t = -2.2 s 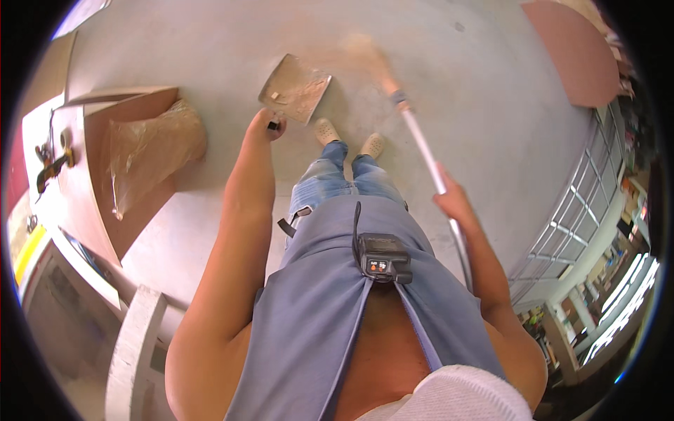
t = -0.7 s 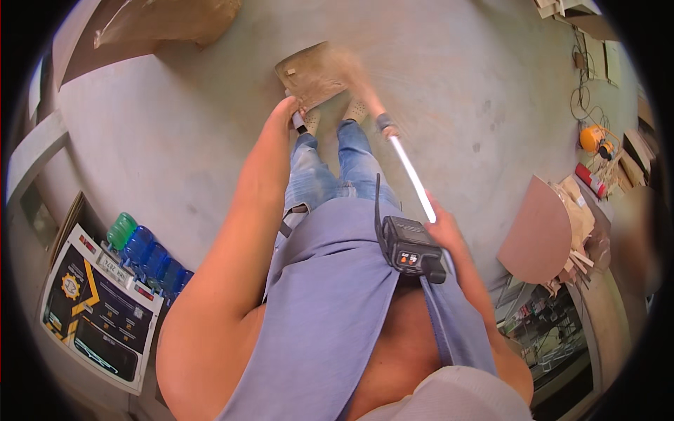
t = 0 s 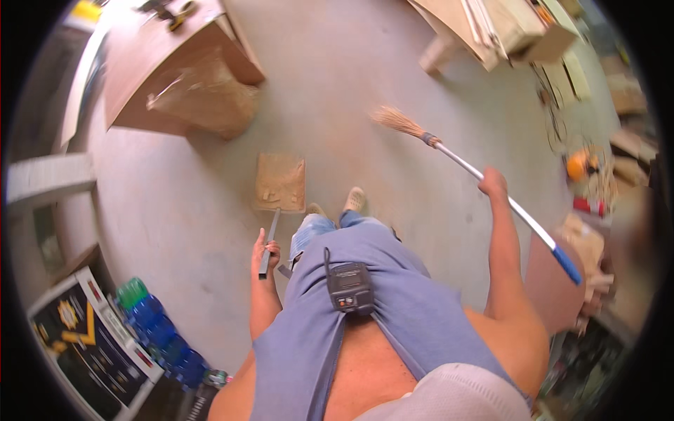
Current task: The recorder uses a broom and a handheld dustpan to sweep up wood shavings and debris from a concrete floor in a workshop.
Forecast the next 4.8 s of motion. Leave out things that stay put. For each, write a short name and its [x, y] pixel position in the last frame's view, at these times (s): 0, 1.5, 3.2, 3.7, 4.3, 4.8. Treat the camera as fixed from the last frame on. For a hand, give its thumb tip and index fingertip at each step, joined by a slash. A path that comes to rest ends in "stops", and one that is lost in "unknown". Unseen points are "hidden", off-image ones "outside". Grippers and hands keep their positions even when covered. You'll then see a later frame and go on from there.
straw broom with silver handle: [463, 164] [182, 30] [92, 59] stops
long-handled metal dustpan: [280, 184] [205, 186] [125, 134] [145, 99] [145, 85] [152, 86]
clear plastic bag of sawdust: [209, 99] [209, 99] [209, 99] [209, 99] [223, 78] [214, 93]
left hand: [259, 227]/[268, 239] [227, 227]/[230, 228] [154, 219]/[146, 218] [152, 111]/[145, 110] [195, 77]/[199, 78] [186, 88]/[194, 86]
right hand: [486, 185]/[487, 181] [205, 22]/[215, 15] [125, 86]/[138, 91] [132, 61]/[153, 72] [125, 31]/[153, 49] [152, 20]/[169, 45]

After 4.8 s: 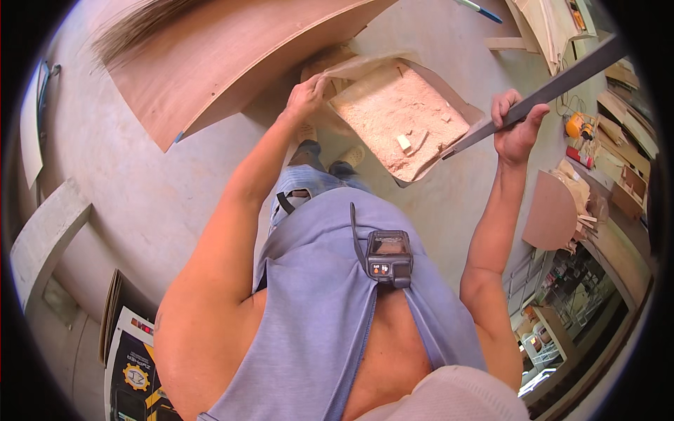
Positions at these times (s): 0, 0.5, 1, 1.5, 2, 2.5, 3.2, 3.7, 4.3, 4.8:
long-handled metal dustpan: [404, 118] [419, 132] [414, 139] [407, 137] [403, 148] [403, 132] [445, 185] [396, 248] [418, 240] [495, 204]
clear plastic bag of sawdust: [342, 79] [384, 70] [376, 95] [363, 101] [365, 100] [343, 86] [350, 92] [364, 117] [460, 125] [552, 136]
left hand: [328, 79]/[327, 72] [365, 44]/[361, 44] [370, 56]/[366, 55] [357, 72]/[350, 64] [346, 64]/[342, 60] [299, 103]/[317, 117] [281, 87]/[276, 96] [269, 76]/[263, 86] [370, 68]/[364, 76] [482, 83]/[483, 86]
right hand: [550, 113]/[507, 115] [554, 142]/[506, 137] [479, 34]/[453, 53] [469, 16]/[446, 34] [458, 17]/[440, 42] [492, 54]/[475, 77] [477, 248]/[463, 250] [417, 263]/[409, 261] [433, 272]/[429, 272] [498, 241]/[493, 241]

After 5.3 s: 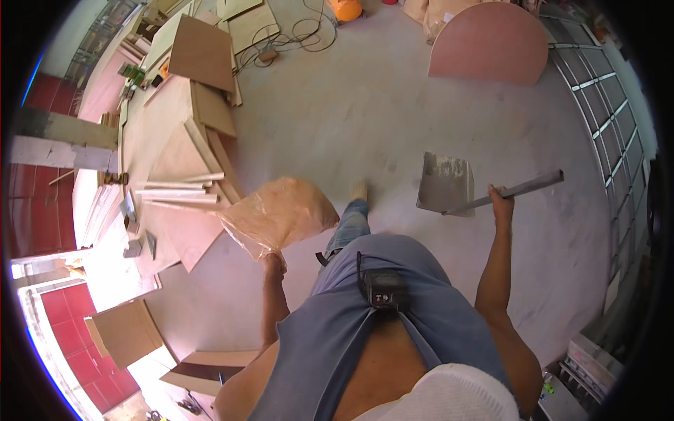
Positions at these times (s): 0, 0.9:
long-handled metal dustpan: [447, 185] [459, 99]
clear plastic bag of sawdust: [280, 215] [322, 58]
left hand: [270, 247]/[274, 251] [301, 63]/[304, 66]
right hand: [492, 188]/[492, 197] [479, 101]/[481, 106]

